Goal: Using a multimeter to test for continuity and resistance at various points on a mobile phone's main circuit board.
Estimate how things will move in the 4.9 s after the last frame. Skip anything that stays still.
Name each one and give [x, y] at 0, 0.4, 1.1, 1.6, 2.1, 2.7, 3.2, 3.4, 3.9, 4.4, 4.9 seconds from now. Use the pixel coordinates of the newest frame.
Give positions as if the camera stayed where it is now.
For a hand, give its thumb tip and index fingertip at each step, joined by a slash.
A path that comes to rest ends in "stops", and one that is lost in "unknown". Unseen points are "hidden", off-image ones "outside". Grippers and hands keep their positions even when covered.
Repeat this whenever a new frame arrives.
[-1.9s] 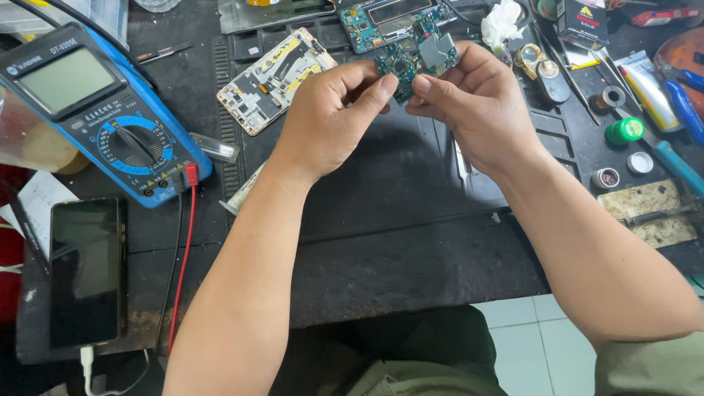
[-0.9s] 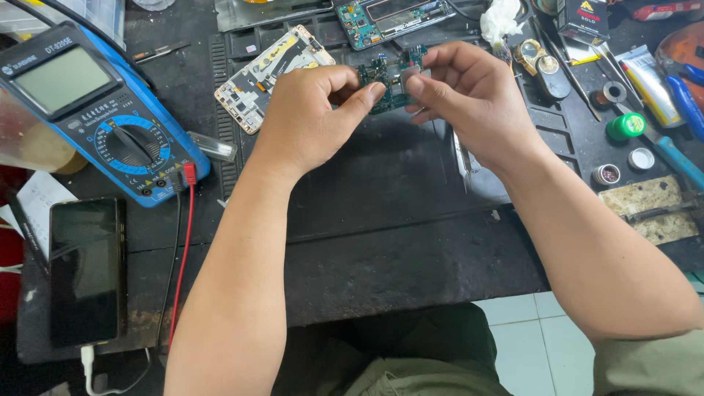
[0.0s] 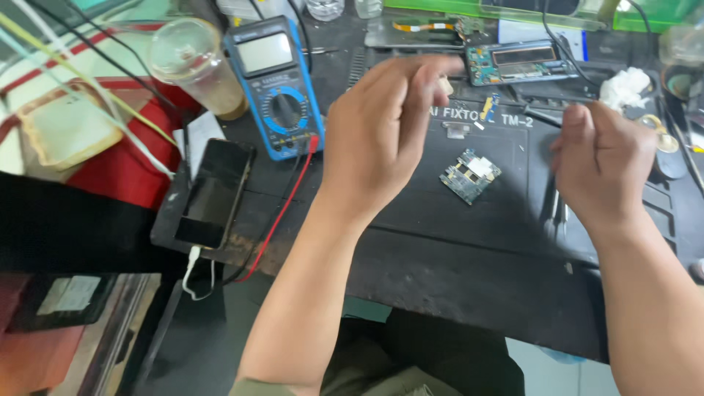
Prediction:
red test probe with lead: [278, 218] [278, 218] [278, 218] [278, 218] [278, 218] [278, 218] [278, 218] [278, 218] [278, 218] [269, 226] [276, 235]
left hand: [424, 78]/[458, 70] [269, 119]/[274, 92] [274, 118]/[275, 92] [297, 108]/[267, 108] [293, 116]/[279, 92] [276, 103]/[284, 93] [290, 109]/[273, 89] [291, 102]/[278, 101] [291, 104]/[279, 95] [227, 266]/[234, 278] [243, 278]/[251, 270]
right hand: [577, 105]/[565, 154] [523, 121]/[520, 127] [527, 121]/[518, 125] [529, 117]/[525, 127] [532, 116]/[522, 126] [525, 118]/[518, 130] [539, 112]/[527, 125] [535, 113]/[526, 127] [533, 115]/[525, 127] [539, 115]/[525, 112] [427, 392]/[415, 352]

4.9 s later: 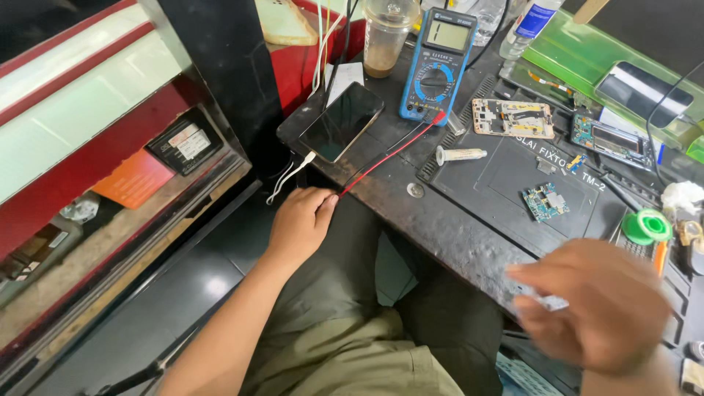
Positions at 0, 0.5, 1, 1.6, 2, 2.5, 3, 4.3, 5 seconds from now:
red test probe with lead: [350, 187] [354, 207] [356, 214] [359, 228] [382, 225] [352, 256] [352, 307] [544, 199] [512, 266]
black test probe with lead: [348, 180] [342, 220] [342, 203] [329, 208] [327, 239] [264, 299] [208, 334] hidden [545, 146]
left hand: [332, 199]/[335, 198] [353, 197]/[356, 188] [329, 210]/[338, 228] [328, 216]/[333, 212] [317, 261]/[319, 269] [277, 303]/[271, 324] [199, 347]/[199, 380] unknown
right hand: [525, 296]/[512, 277] [327, 254]/[336, 233] [329, 252]/[334, 249] [315, 258]/[321, 222] [338, 218]/[327, 236] [428, 146]/[415, 160] [417, 211]/[442, 179] [528, 223]/[576, 214] [539, 230]/[556, 230]

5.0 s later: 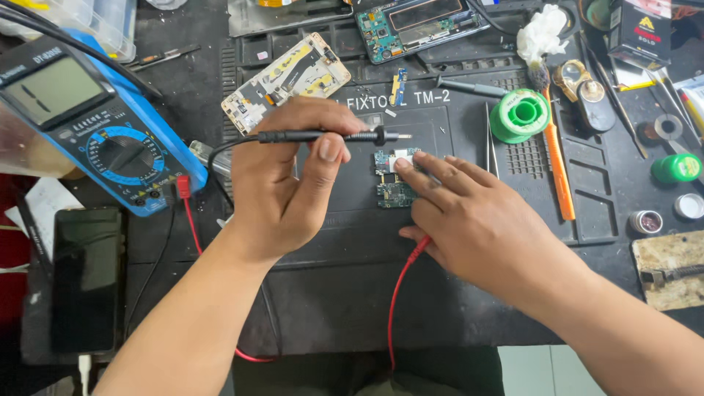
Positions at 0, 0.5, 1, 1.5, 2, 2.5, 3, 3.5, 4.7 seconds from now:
small green phone circuit board: [398, 178] [398, 180] [397, 178] [398, 181] [380, 188] [381, 186] [393, 189] stops
red test probe with lead: [420, 247] [421, 273] [422, 270] [444, 232] [438, 244] [426, 242] [439, 233] [463, 200] [445, 184]
black test probe with lead: [330, 136] [325, 139] [341, 131] [359, 146] [318, 126] [323, 130] [332, 129] [344, 142] [355, 160]
left hand: [335, 141]/[357, 146] [327, 134]/[334, 167] [341, 125]/[360, 140] [364, 144]/[377, 159] [310, 114]/[337, 141] [320, 121]/[342, 144] [349, 130]/[350, 141] [369, 158]/[359, 163] [378, 178]/[361, 190]
right hand: [406, 232]/[425, 213] [406, 257]/[424, 239] [401, 249]/[415, 234] [417, 214]/[443, 202] [435, 228]/[405, 191] [443, 229]/[395, 194] [446, 216]/[403, 178] [434, 191]/[433, 203] [421, 187]/[410, 180]

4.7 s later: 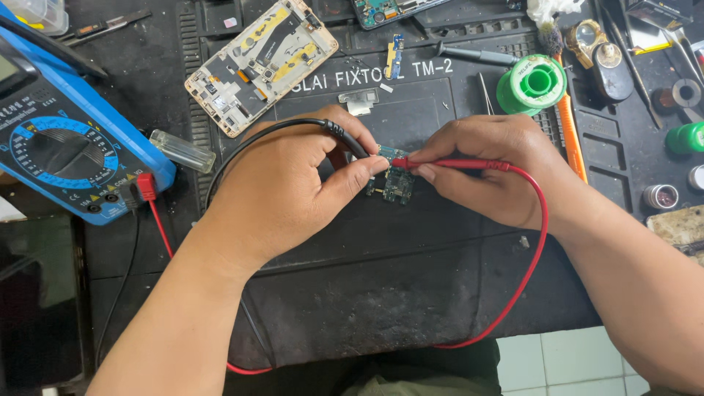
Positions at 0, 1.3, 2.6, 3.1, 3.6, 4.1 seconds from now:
black test probe with lead: [349, 141] [350, 151] [386, 195] [378, 184] [377, 184] [384, 181]
left hand: [378, 162]/[357, 176] [382, 170]/[371, 167] [403, 189]/[389, 190] [399, 186]/[386, 182] [400, 190]/[384, 182] [401, 193]/[386, 187]

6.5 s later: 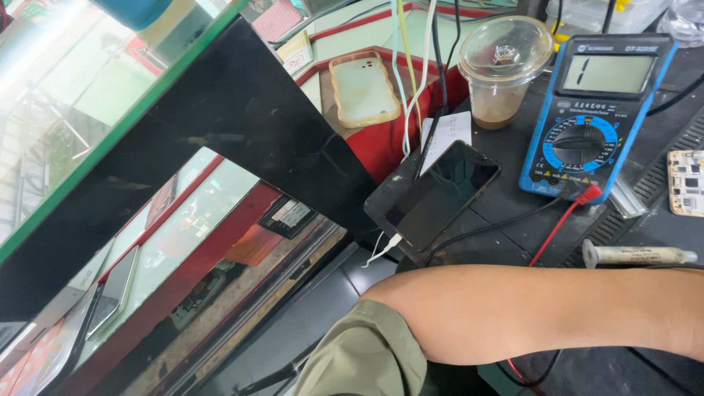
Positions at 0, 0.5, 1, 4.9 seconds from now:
black test probe with lead: [489, 228] [570, 252] outside outside

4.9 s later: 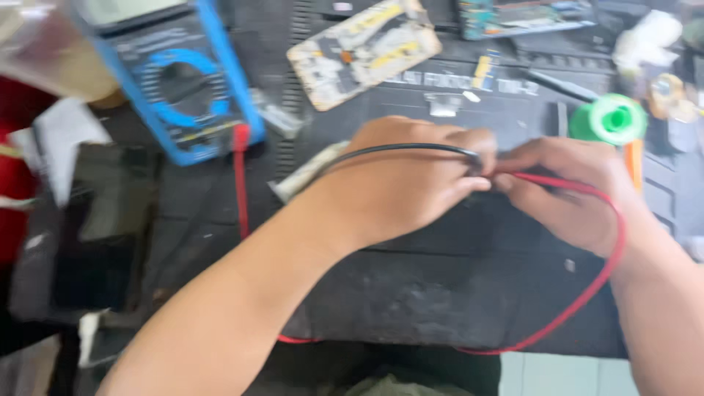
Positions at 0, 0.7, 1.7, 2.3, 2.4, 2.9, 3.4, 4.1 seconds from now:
red test probe with lead: [544, 181] [558, 177] [561, 178] [571, 189] stops
black test probe with lead: [473, 161] [487, 163] [494, 153] [475, 135] [476, 137] [477, 136] [474, 129] [467, 131]
left hand: [486, 184]/[477, 170] [506, 175]/[491, 169] [508, 170]/[484, 166] [495, 151]/[437, 174] [495, 154]/[438, 173] [495, 155]/[436, 172] [494, 149]/[439, 169] [484, 148]/[472, 143]
right hand: [509, 181]/[503, 171] [519, 176]/[506, 166] [521, 177]/[511, 164] [518, 184]/[535, 182] [517, 184]/[535, 182] stops

